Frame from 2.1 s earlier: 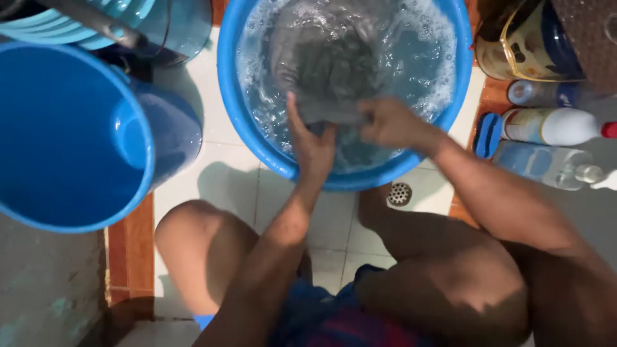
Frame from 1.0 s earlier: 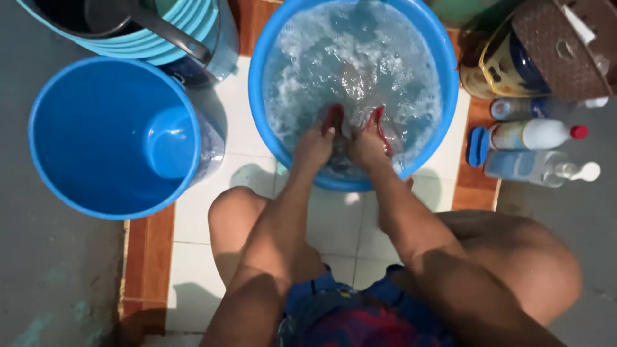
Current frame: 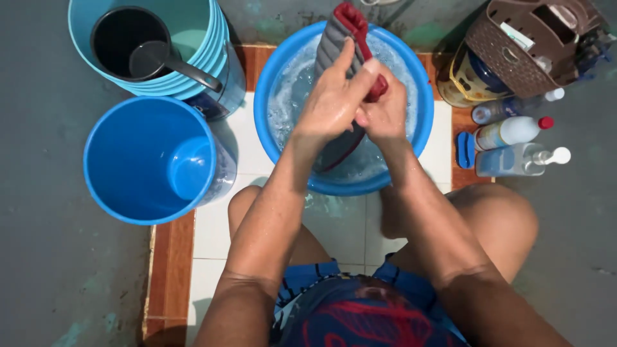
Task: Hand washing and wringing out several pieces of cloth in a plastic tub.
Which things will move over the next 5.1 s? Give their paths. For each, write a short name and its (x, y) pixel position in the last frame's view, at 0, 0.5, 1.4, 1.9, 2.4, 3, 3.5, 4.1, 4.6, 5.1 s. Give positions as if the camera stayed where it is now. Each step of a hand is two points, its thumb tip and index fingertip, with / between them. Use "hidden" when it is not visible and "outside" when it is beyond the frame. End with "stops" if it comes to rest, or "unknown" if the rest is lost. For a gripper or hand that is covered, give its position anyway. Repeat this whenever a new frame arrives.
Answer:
grey quilted cloth with red trim: (342, 87) (345, 97) (365, 87) (361, 108) (360, 93) (349, 106) (348, 81) (352, 119) (360, 126) (357, 117)
left hand: (369, 66)/(349, 43) (374, 103)/(280, 30) (387, 99)/(368, 40) (389, 117)/(397, 66) (395, 60)/(387, 30) (376, 83)/(373, 65) (389, 73)/(313, 12) (379, 104)/(402, 77) (383, 122)/(397, 94) (392, 98)/(411, 78)
right hand: (351, 98)/(361, 94) (359, 101)/(360, 83) (338, 125)/(363, 67) (358, 129)/(355, 75) (338, 102)/(363, 62) (339, 130)/(330, 87) (360, 73)/(355, 83) (336, 123)/(343, 91) (340, 131)/(338, 95) (341, 139)/(343, 115)

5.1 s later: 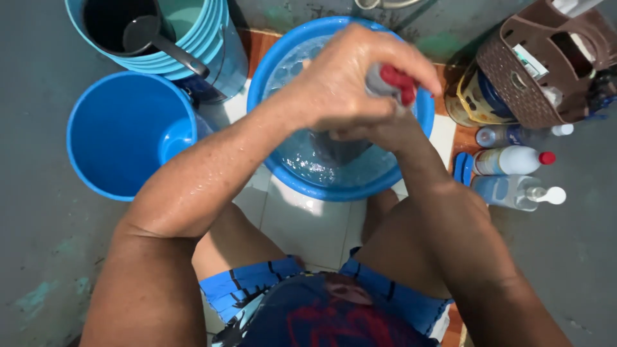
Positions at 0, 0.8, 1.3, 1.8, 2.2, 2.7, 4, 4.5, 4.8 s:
grey quilted cloth with red trim: (359, 120) (355, 147) (348, 85) (343, 97) (317, 94) (324, 84) (322, 83) (331, 75) (358, 76)
left hand: (395, 107)/(418, 89) (390, 150)/(396, 133) (367, 139)/(305, 60) (360, 127)/(349, 73) (320, 127)/(338, 70) (346, 85)/(328, 44) (337, 46)/(326, 12) (349, 51)/(313, 19) (343, 67)/(325, 9)
right hand: (340, 140)/(346, 116) (355, 147)/(342, 135) (314, 113)/(327, 68) (327, 121)/(325, 65) (353, 153)/(341, 46) (311, 136)/(316, 93) (307, 117)/(307, 88) (321, 120)/(330, 83) (342, 126)/(343, 82)

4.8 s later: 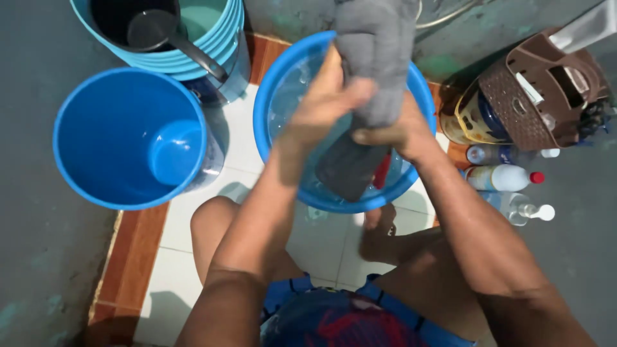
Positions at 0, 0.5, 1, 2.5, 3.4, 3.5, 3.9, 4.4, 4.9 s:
grey quilted cloth with red trim: (371, 92) (382, 94) (371, 93) (348, 108) (331, 140) (327, 145) (314, 159) (336, 136) (330, 125)
left hand: (367, 85)/(344, 24) (314, 40)/outside (350, 32)/outside (359, 31)/(340, 16) (344, 84)/(331, 63) (334, 90)/(328, 77) (313, 111)/(309, 107) (297, 96)/(277, 82) (356, 167)/(349, 152)
right hand: (354, 140)/(356, 96) (419, 178)/(370, 137) (375, 153)/(367, 129) (339, 151)/(348, 132) (329, 179)/(337, 156) (324, 180)/(331, 160) (314, 194)/(321, 178) (338, 174)/(337, 157) (349, 158)/(339, 119)

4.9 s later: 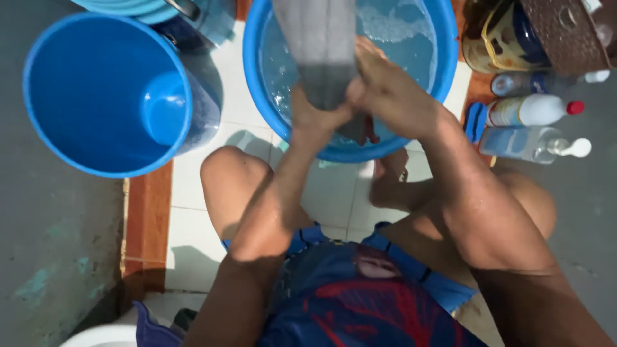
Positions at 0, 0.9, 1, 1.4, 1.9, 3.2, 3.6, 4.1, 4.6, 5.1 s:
grey quilted cloth with red trim: (323, 56) (305, 71) (303, 72) (322, 66) (333, 52) (336, 61) (333, 58) (325, 51) (322, 51) (306, 50)
left hand: (358, 107)/(349, 89) (322, 114)/(323, 57) (312, 103)/(313, 48) (285, 18)/(299, 3) (310, 8)/outside (323, 20)/(339, 23) (337, 22)/(344, 24) (331, 30)/(341, 21) (338, 35)/(323, 19) (322, 45)/(308, 24)
right hand: (343, 96)/(332, 47) (390, 87)/(351, 79) (391, 88)/(361, 71) (418, 116)/(418, 104) (393, 112)/(376, 124) (363, 128)/(366, 114) (340, 166)/(336, 163) (322, 166)/(325, 157) (314, 148)/(310, 139) (316, 153)/(314, 147)

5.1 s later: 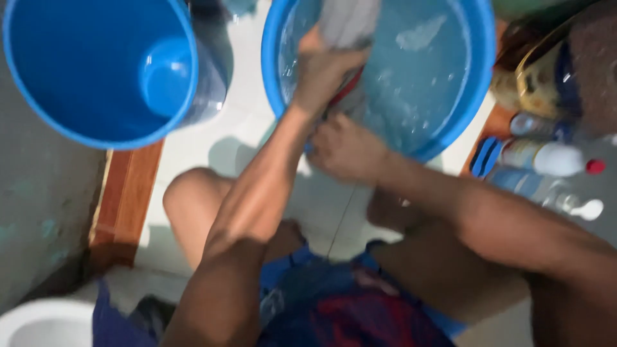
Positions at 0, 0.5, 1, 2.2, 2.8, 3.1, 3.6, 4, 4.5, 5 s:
grey quilted cloth with red trim: (345, 48) (348, 51) (364, 46) (354, 43) outside outside outside outside outside outside
left hand: (366, 48)/(355, 20) (369, 50)/(362, 34) (378, 58)/(360, 29) (369, 73)/(325, 25) (136, 235)/(112, 208) outside outside outside outside outside
right hand: (330, 162)/(329, 154) (332, 163)/(333, 155) (332, 152)/(324, 137) (353, 178)/(338, 172) (271, 115)/(240, 118) (165, 201)/(134, 216) outside outside outside outside

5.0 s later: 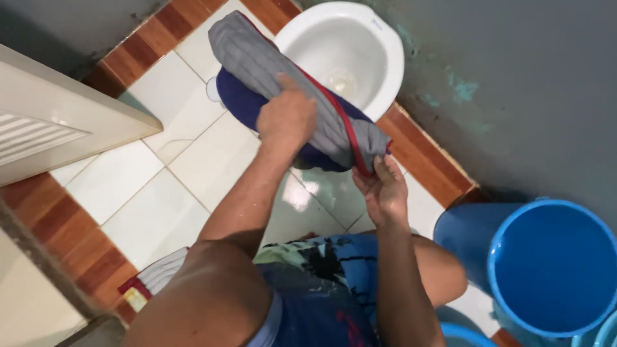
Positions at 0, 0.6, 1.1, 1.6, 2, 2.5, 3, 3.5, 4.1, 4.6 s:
grey quilted cloth with red trim: (297, 96) (286, 116) (286, 116) hidden hidden hidden hidden hidden hidden hidden
whitish quilted cloth with red trim and yellow patch: (157, 278) (157, 278) (157, 278) (157, 278) (157, 278) (157, 278) (157, 278) outside outside outside
left hand: (313, 104)/(289, 93) (378, 136)/(362, 137) outside outside outside outside outside outside outside outside
right hand: (380, 161)/(375, 155) (437, 207)/(429, 195) outside outside outside outside outside outside outside outside

